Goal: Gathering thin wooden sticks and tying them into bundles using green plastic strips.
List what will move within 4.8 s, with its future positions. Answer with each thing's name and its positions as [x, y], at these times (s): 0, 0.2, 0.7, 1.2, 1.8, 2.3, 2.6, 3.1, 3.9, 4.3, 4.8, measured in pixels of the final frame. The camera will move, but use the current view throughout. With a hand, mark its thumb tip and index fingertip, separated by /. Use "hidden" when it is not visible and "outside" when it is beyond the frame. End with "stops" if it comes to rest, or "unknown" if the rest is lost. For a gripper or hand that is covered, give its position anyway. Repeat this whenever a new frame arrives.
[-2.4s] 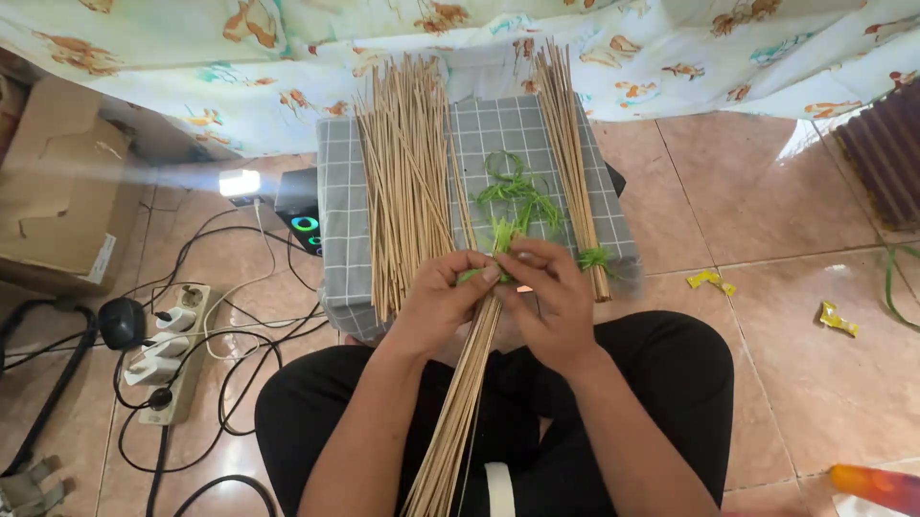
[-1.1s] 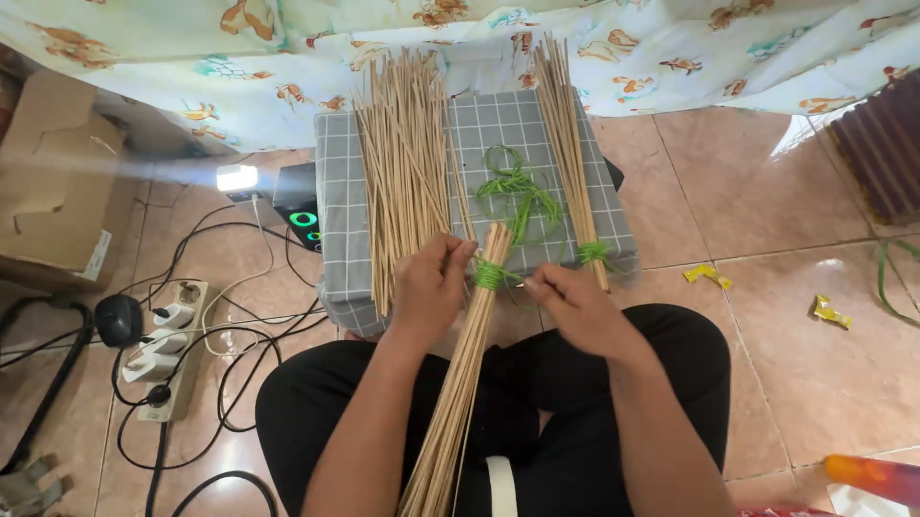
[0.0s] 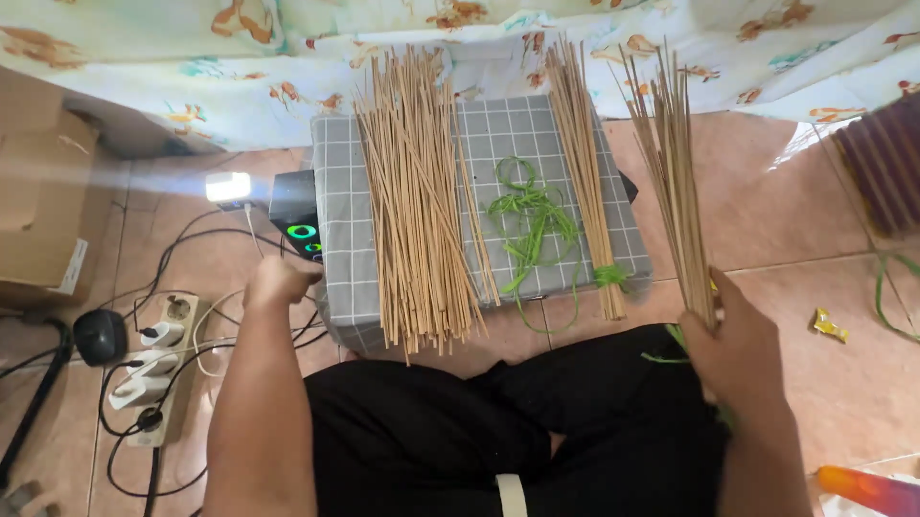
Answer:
stick bundle tied with green strip: [681, 215] [644, 184] [604, 170] [603, 174] [604, 175] [609, 180] stops
bunch of thin wooden sticks: [400, 208] [400, 208] [400, 208] [400, 208] [400, 208] [400, 208] [400, 208] [399, 188] [430, 207] [427, 202] [423, 195]
pile of loose wooden sticks: [434, 208] [434, 208] [434, 208] [434, 208] [434, 208] [434, 208] [434, 208] [436, 192] [450, 210] [451, 205] [451, 199]
left hand: [317, 276]/[303, 291] [321, 270]/[295, 270] [323, 270]/[304, 272] [306, 265]/[298, 275] [305, 262]/[300, 275] [270, 250]/[263, 257] [335, 227]/[322, 230] [402, 229]/[379, 229] [433, 254]/[413, 233] [442, 242]/[408, 228] [438, 250]/[404, 223]
right hand: [691, 323]/[713, 273] [649, 268]/[670, 230] [617, 246]/[627, 210] [609, 252]/[623, 215] [607, 247]/[622, 212] [606, 236]/[638, 208] [485, 295]/[494, 259] [476, 305]/[473, 272] [446, 309]/[473, 263] [452, 302]/[484, 260] [450, 298]/[480, 253]

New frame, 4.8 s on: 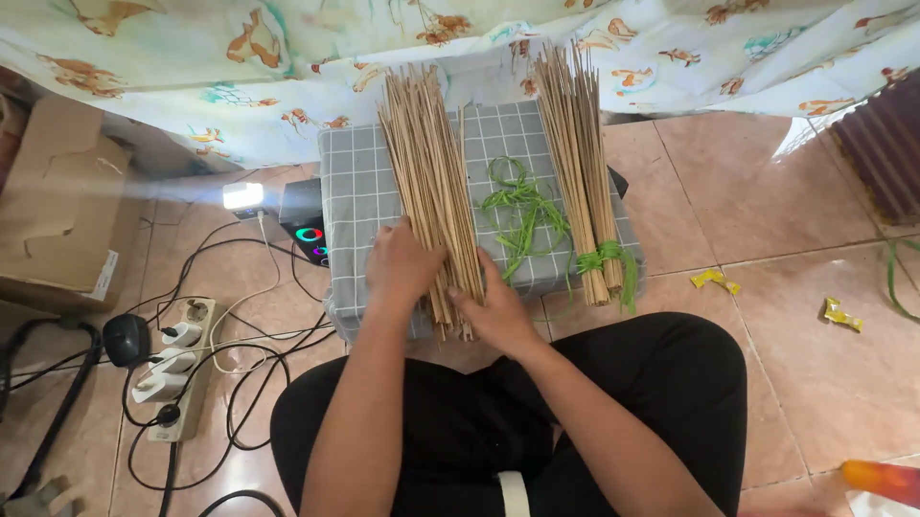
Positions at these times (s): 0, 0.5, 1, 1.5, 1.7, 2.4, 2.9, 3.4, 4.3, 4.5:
bunch of thin wooden sticks: [423, 198] [423, 196] [423, 192] [422, 194] [420, 203] [412, 194] [405, 192] [415, 193] [419, 220] [414, 220]
pile of loose wooden sticks: [450, 201] [449, 198] [449, 196] [451, 197] [451, 203] [454, 209] [452, 206] [460, 203] [456, 220] [454, 212]
left hand: [440, 251]/[406, 228] [441, 257]/[403, 221] [441, 246]/[399, 214] [448, 249]/[400, 213] [444, 260]/[399, 219] [423, 245]/[395, 226] [411, 239]/[392, 225] [439, 241]/[428, 246] [449, 251]/[446, 262] [444, 249]/[440, 264]
right hand: [451, 294]/[480, 251] [461, 290]/[483, 249] [463, 283]/[482, 243] [464, 293]/[484, 248] [463, 295]/[486, 252] [450, 307]/[476, 255] [456, 300]/[479, 256] [449, 296]/[480, 252] [466, 258]/[470, 272] [463, 312]/[490, 262]

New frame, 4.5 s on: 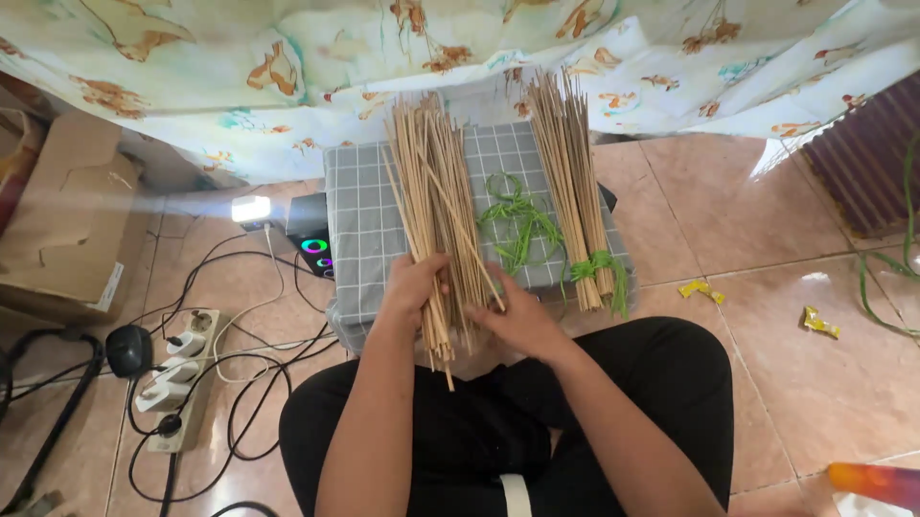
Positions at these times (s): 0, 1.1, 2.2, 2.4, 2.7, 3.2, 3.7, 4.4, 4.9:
bunch of thin wooden sticks: [418, 227] [424, 219] [400, 215] [392, 218] [375, 225] [352, 224] [362, 221] [356, 207] [348, 183]
left hand: [446, 254]/[442, 269] [447, 249]/[443, 266] [432, 249]/[426, 268] [423, 252]/[418, 261] [409, 253]/[408, 256] [393, 245]/[388, 249] [413, 250]/[405, 255] [439, 244]/[431, 247] [444, 245]/[430, 246]
right hand: [466, 311]/[489, 266] [471, 299]/[464, 271] [503, 296]/[498, 293] [532, 292]/[528, 287] [561, 294]/[560, 300] [621, 249]/[607, 280] [518, 262]/[523, 245] [470, 320]/[473, 277] [491, 311]/[470, 303]

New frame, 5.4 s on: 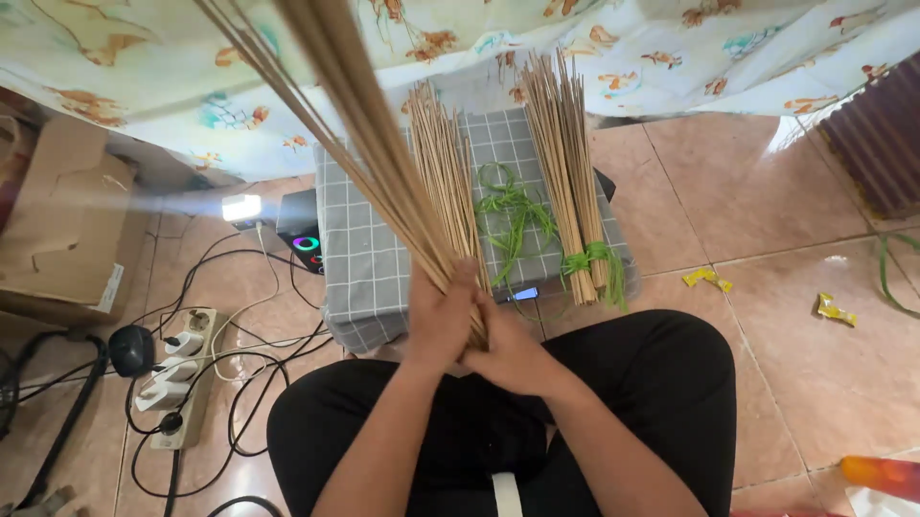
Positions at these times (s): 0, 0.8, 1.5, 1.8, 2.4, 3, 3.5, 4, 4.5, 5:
bunch of thin wooden sticks: [388, 165] [451, 145] [532, 108] [448, 114] [302, 119] [441, 191] [436, 189] [409, 180] [402, 179] [320, 188]
left hand: [464, 264]/[438, 234] [514, 272]/[493, 259] [485, 283]/[450, 263] [460, 257]/[448, 208] [365, 207]/[365, 203] [472, 250]/[486, 286] [466, 243]/[481, 263] [453, 241]/[462, 276] [447, 256]/[458, 252] [387, 248]/[393, 251]
right hand: [459, 350]/[454, 303] [453, 327]/[466, 329] [426, 200]/[429, 160] [393, 267]/[436, 149] [510, 279]/[509, 259] [467, 260]/[463, 247] [470, 244]/[464, 242] [465, 230]/[462, 231] [460, 228]/[463, 223] [492, 240]/[486, 227]

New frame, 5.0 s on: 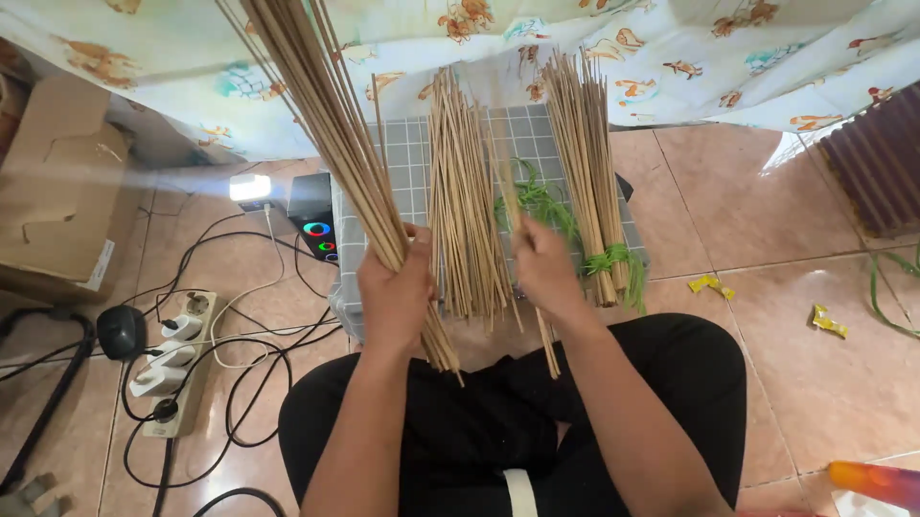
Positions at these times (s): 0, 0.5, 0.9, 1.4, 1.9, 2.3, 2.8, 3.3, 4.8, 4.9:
bunch of thin wooden sticks: [356, 172] [388, 121] [339, 128] [312, 142] [335, 101] [399, 150] [394, 150] [425, 151] [354, 147] [357, 145]
left hand: [419, 237]/[422, 240] [410, 187]/[408, 190] [424, 190]/[425, 174] [434, 200]/[439, 200] [405, 182]/[404, 183] [498, 236]/[506, 256] [492, 222]/[496, 235] [312, 241]/[299, 239] [307, 260]/[309, 268] [308, 262]/[309, 269]
right hand: [515, 237]/[508, 225] [482, 222]/[496, 183] [462, 268]/[453, 230] [445, 307]/[444, 259] [472, 286]/[494, 232] [464, 330]/[489, 245] [478, 315]/[488, 267] [538, 292]/[537, 282] [520, 297]/[519, 262] [519, 295]/[517, 265]

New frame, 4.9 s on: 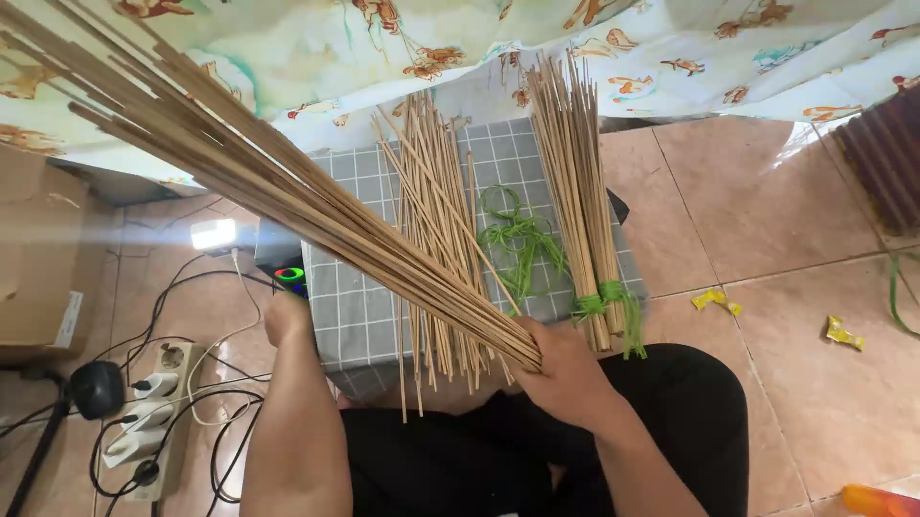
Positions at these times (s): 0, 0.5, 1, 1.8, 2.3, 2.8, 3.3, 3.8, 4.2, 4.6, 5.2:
bunch of thin wooden sticks: [316, 208] [359, 200] [254, 350] [268, 338] [299, 256] [263, 256] [387, 280] [147, 360] [236, 476] [422, 499] [386, 452]
frayed green plastic strip: [523, 247] [523, 247] [523, 247] [526, 210] [507, 224] [614, 262] [616, 337] [580, 282] [652, 411] [575, 369] outside
left hand: [294, 303]/[297, 308] [263, 273]/[239, 276] [472, 376]/[478, 347] [416, 265]/[405, 246] [388, 194]/[382, 176] [322, 205]/[311, 201] [445, 250]/[434, 229] [239, 279]/[214, 270] [387, 421]/[367, 349] [550, 499]/[532, 425] [464, 487]/[470, 445]
right hand: [509, 361]/[506, 324] [522, 358]/[513, 325] [507, 385]/[513, 379] [531, 167]/[524, 159] [615, 169]/[611, 149] [761, 232]/[764, 195] [720, 260]/[688, 258] [684, 273]/[683, 264] [669, 279]/[659, 238] [689, 302]/[624, 244] [518, 437]/[548, 311]

